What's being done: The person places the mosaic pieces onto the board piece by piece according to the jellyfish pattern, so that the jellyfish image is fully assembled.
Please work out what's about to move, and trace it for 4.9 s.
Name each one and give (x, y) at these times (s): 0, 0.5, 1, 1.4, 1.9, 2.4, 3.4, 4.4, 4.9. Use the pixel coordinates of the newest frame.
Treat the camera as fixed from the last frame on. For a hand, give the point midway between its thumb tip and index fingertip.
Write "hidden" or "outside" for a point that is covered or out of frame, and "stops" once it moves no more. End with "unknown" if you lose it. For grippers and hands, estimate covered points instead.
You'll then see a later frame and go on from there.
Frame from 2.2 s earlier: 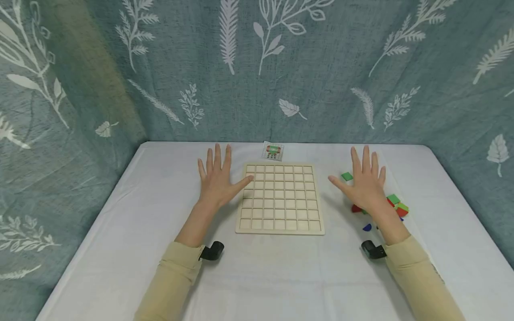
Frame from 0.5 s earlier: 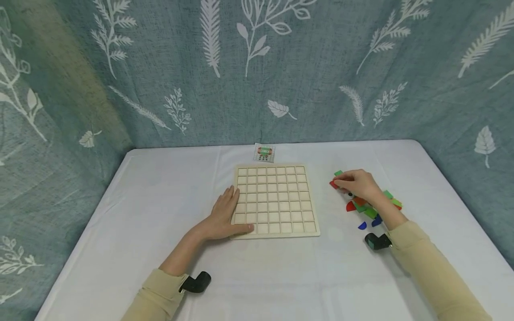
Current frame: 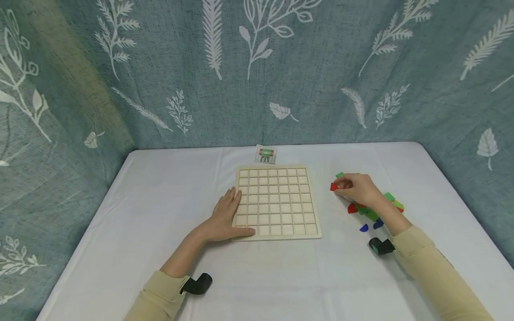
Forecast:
red quarter-circle tile: (333, 186) (331, 185) (324, 183) (296, 178) stops
green square tile: (340, 175) (340, 175) (340, 175) (340, 175) (340, 175) (340, 175) (337, 177) (284, 181) (284, 180)
right hand: (323, 188) (319, 186) (310, 183) (284, 179) (279, 179) (294, 173) (328, 178) (275, 179) (290, 176)

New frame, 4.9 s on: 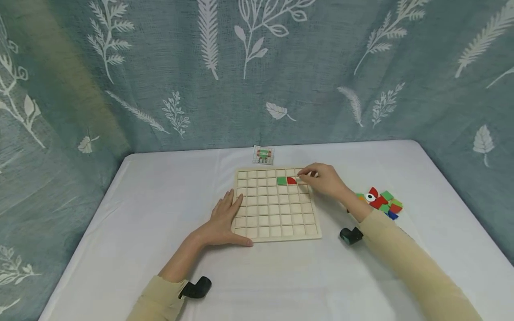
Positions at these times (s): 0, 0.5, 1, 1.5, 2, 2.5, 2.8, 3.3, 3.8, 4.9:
green square tile: (360, 195) (360, 195) (360, 195) (360, 195) (356, 194) (356, 192) (351, 187) (288, 176) (272, 179) (273, 180)
orange square tile: (363, 199) (362, 201) (356, 199) (346, 199) stops
right hand: (289, 176) (346, 194) (345, 199) (339, 197) (343, 193) (347, 191) (341, 187) (282, 178) (264, 180) (347, 204)

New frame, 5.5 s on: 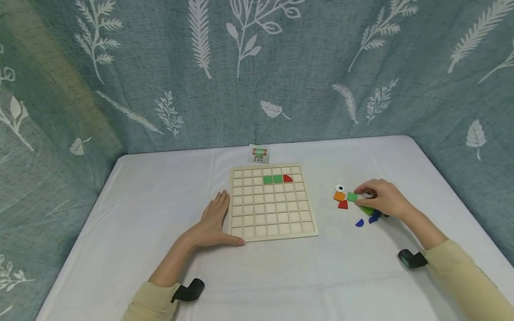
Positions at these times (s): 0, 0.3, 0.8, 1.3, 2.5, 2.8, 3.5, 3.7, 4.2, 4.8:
green square tile: (352, 197) (351, 195) (303, 182) (261, 181) stops
red quarter-circle tile: (369, 187) (369, 187) (369, 187) (369, 187) hidden hidden (351, 186) (351, 185) (315, 178) (254, 181)
right hand: (343, 196) (341, 195) (295, 183) (254, 180) (324, 183) (355, 185) (339, 184) (341, 184) (305, 178) (246, 181)

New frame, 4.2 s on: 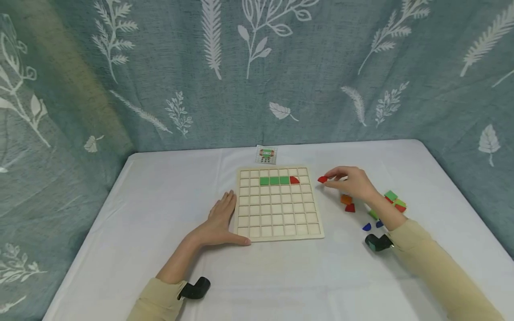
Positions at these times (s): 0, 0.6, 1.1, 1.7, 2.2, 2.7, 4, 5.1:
red quarter-circle tile: (323, 179) (261, 181) (254, 182) stops
orange square tile: (346, 200) (346, 200) (346, 200) (346, 199) (346, 199) (340, 199) (296, 188) (296, 188)
right hand: (312, 180) (253, 182) (245, 181) (276, 174) (332, 197) (329, 199) (286, 188) (331, 206)

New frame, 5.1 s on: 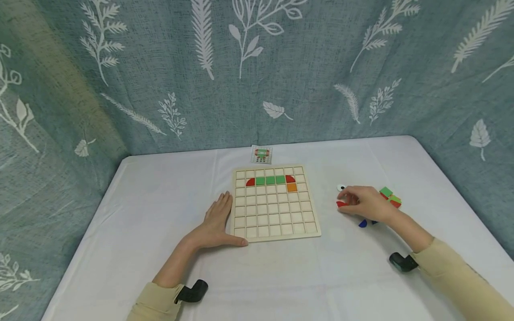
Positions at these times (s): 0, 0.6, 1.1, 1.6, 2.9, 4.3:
red quarter-circle tile: (341, 204) (338, 206) (336, 205) (304, 199) (293, 196) (293, 196)
right hand: (327, 204) (326, 206) (322, 205) (291, 200) (300, 189) (368, 190)

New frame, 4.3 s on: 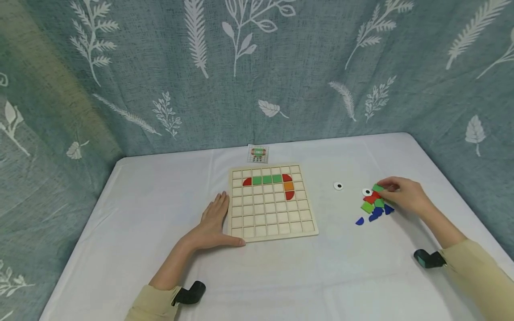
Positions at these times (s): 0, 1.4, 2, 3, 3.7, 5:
green square tile: (378, 189) (333, 186) (280, 197) stops
green square tile: (380, 203) (380, 203) (380, 203) hidden (369, 204) (272, 198)
right hand: (364, 188) (322, 185) (272, 198) (340, 196) (358, 203) (265, 200)

